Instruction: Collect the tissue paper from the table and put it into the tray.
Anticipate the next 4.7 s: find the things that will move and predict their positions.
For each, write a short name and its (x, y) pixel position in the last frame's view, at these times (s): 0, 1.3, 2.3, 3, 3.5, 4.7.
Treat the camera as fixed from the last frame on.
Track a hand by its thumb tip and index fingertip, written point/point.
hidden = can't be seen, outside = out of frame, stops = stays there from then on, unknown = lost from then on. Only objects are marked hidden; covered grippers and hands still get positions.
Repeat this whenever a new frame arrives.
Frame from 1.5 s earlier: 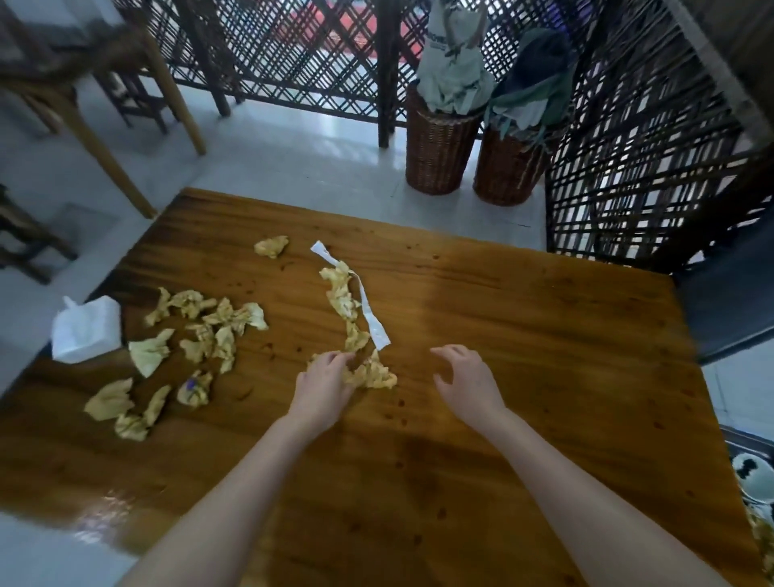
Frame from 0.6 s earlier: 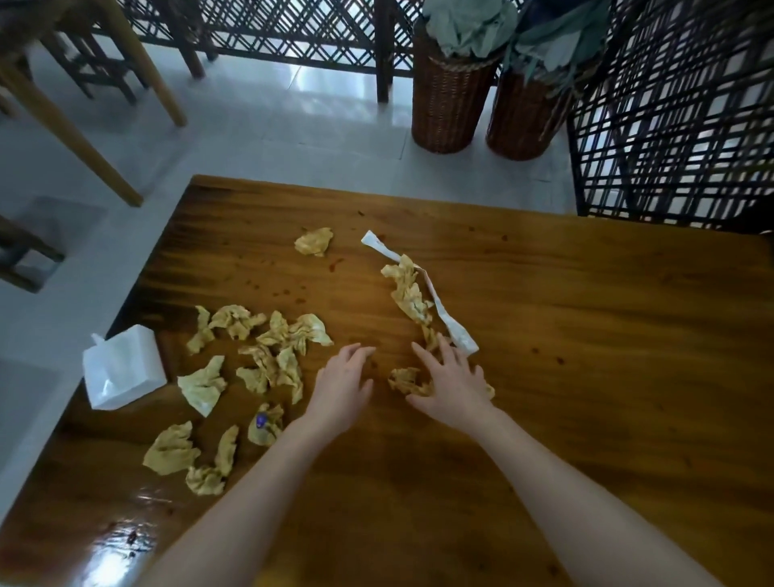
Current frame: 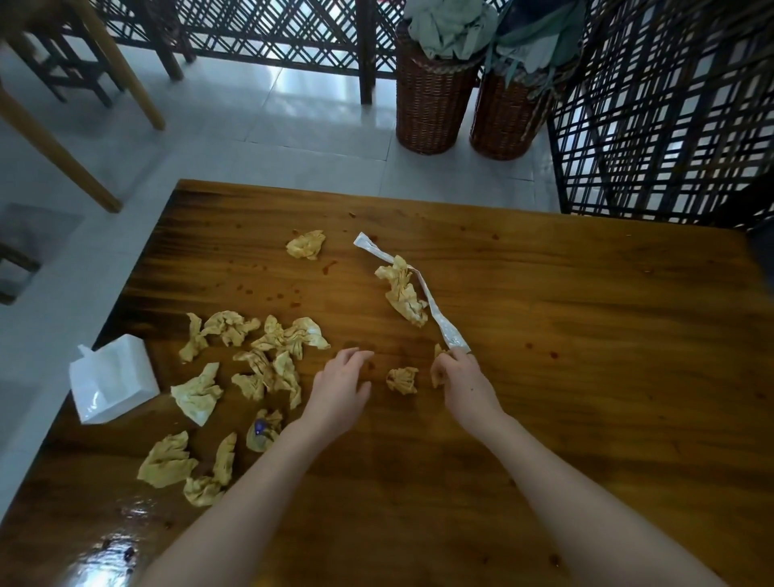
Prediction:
long white paper wrapper: (424, 290) (424, 290) (430, 344) (465, 404) (651, 537) outside
long crumpled yellow tissue: (403, 290) (403, 290) (421, 311) (493, 351) (695, 485) outside
crumpled yellow tissue: (439, 366) (463, 359) (472, 365) (544, 396) (705, 514) outside
small crumpled yellow tissue: (403, 380) (403, 362) hidden hidden hidden hidden
left hand: (367, 376)/(370, 345) (405, 365)/(407, 348) (418, 316)/(428, 299) (472, 348)/(508, 336) (680, 477)/(723, 466) outside
right hand: (449, 379)/(432, 375) (461, 364)/(458, 353) (472, 357)/(467, 346) (554, 409)/(554, 391) outside outside

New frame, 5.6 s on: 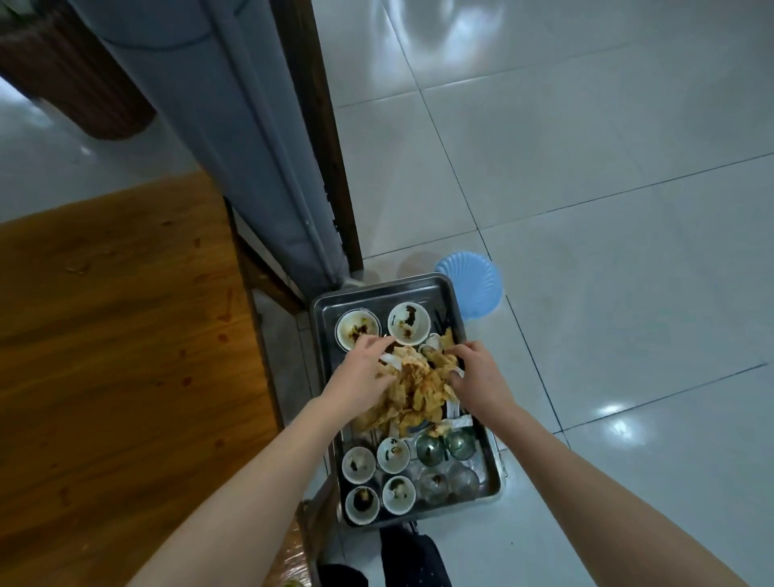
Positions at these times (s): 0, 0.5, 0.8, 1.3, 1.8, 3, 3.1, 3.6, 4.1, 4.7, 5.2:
long white paper wrapper: (391, 361) (357, 411) stops
left hand: (395, 372)/(394, 331) (335, 359)/(334, 318) (255, 387)/(248, 343) outside outside outside outside outside outside outside outside
right hand: (448, 369)/(443, 346) (421, 358)/(410, 330) (353, 367)/(334, 332) (103, 509)/(76, 466) outside outside outside outside outside outside outside

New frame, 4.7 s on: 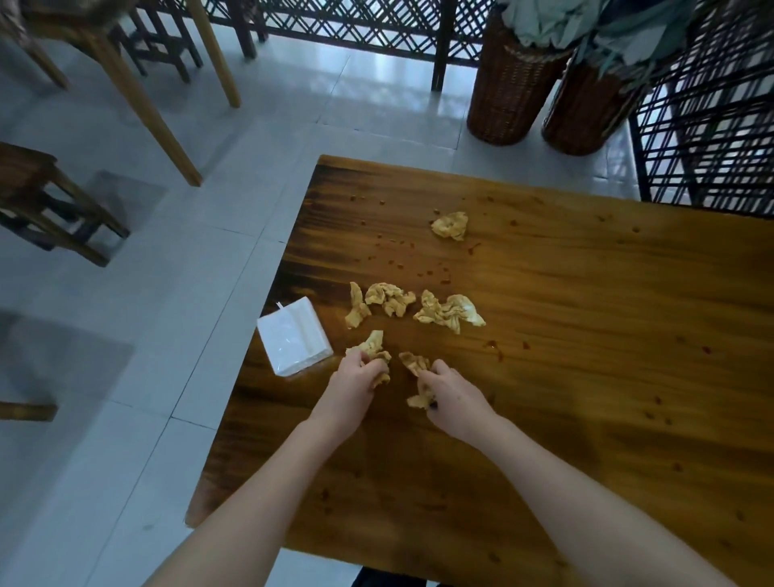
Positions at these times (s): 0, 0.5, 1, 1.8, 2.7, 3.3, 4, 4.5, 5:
bunch of crumpled yellow tissues: (381, 373) (463, 375) (657, 462) outside outside outside hidden hidden hidden
crumpled tissues with blue scrap: (418, 381) (510, 383) (751, 505) outside outside outside hidden hidden hidden
left hand: (370, 381)/(389, 360) (449, 376)/(477, 363) (641, 463)/(681, 460) outside outside outside outside outside outside
right hand: (430, 406)/(418, 390) (514, 404)/(512, 391) (743, 527)/(757, 516) outside outside outside outside outside outside

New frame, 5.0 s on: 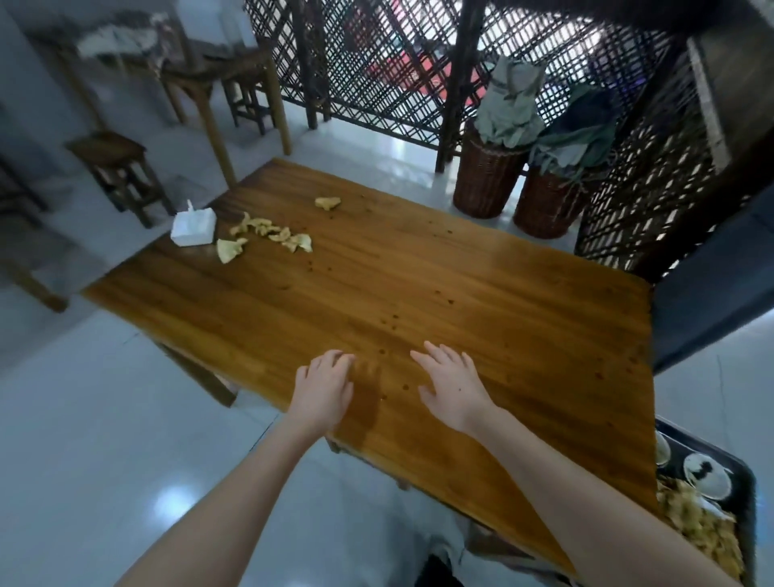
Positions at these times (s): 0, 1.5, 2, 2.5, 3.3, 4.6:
pale cream crumpled tissue: (230, 249) (230, 249) (245, 250) (258, 253) (266, 219) (343, 295)
twisted yellow tissue clump: (253, 225) (253, 225) (253, 225) (265, 233) (269, 209) (350, 287)
yellow and white tissue clump: (291, 240) (291, 240) (284, 242) (286, 248) (328, 213) (402, 318)
round yellow tissue wad: (327, 202) (327, 202) (327, 202) (327, 202) (321, 207) (397, 311)
left hand: (352, 374)/(354, 349) (219, 251)/(227, 230) (243, 245)/(253, 218) (258, 243)/(272, 229) (265, 208)/(275, 202) (343, 286)/(360, 280)
right hand: (422, 381)/(412, 344) (289, 258)/(293, 234) (278, 245)/(286, 225) (290, 241)/(284, 235) (324, 212)/(325, 199) (406, 319)/(406, 300)

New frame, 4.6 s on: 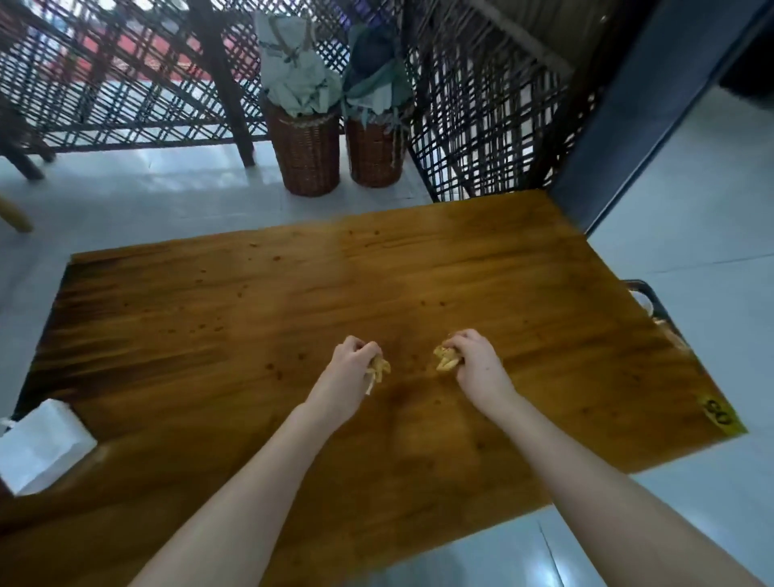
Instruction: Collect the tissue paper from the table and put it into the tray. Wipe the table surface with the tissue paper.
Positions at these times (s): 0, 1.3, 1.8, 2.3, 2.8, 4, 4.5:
pale cream crumpled tissue: (371, 380) (678, 338) hidden hidden hidden hidden hidden
twisted yellow tissue clump: (379, 367) (687, 331) (706, 311) (707, 306) hidden hidden hidden
yellow and white tissue clump: (447, 358) (760, 362) (763, 324) (732, 319) hidden hidden hidden
round yellow tissue wad: (445, 356) (748, 363) (752, 329) (723, 324) hidden hidden hidden
left hand: (369, 372)/(384, 352) (676, 330)/(688, 318) (697, 315)/(705, 304) (702, 317)/(701, 290) (691, 302)/(682, 278) (599, 417)/(577, 385) (493, 527)/(449, 500)
right hand: (464, 359)/(444, 339) (769, 374)/(742, 354) (762, 336)/(740, 324) (725, 331)/(711, 315) (726, 308)/(709, 294) (661, 368)/(635, 347) (543, 426)/(515, 407)

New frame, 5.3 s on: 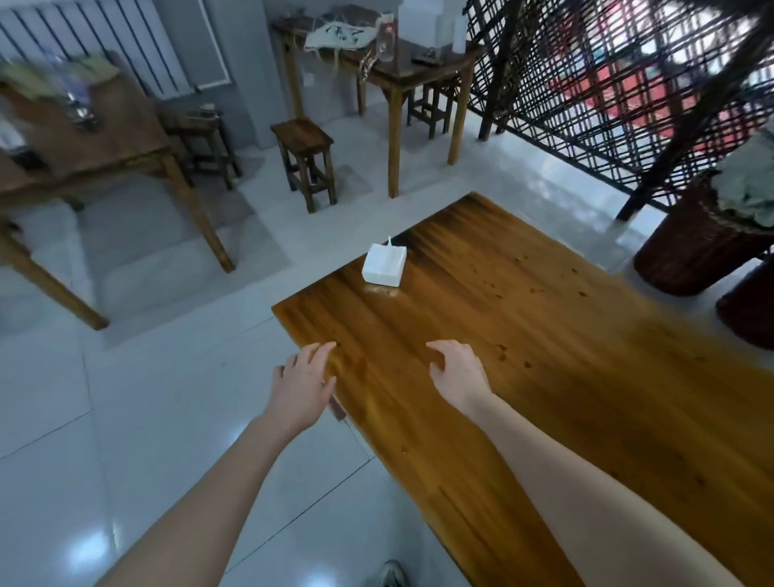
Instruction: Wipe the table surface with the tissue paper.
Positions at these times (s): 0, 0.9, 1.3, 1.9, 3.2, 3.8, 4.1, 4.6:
white tissue sheet: hidden hidden hidden (388, 230) (377, 245) (362, 333) (358, 332) (359, 343)
left hand: (334, 371)/(330, 340) (321, 268)/(327, 252) (342, 259)/(349, 243) (341, 261)/(348, 242) (344, 289)/(354, 274) (325, 316)/(335, 300) (320, 321)/(333, 304) (317, 322)/(336, 307)
right hand: (435, 361)/(429, 340) (373, 265)/(383, 256) (375, 245)/(388, 233) (378, 238)/(386, 224) (388, 245)/(392, 224) (376, 333)/(381, 316) (363, 325)/(372, 313) (355, 356)/(363, 337)

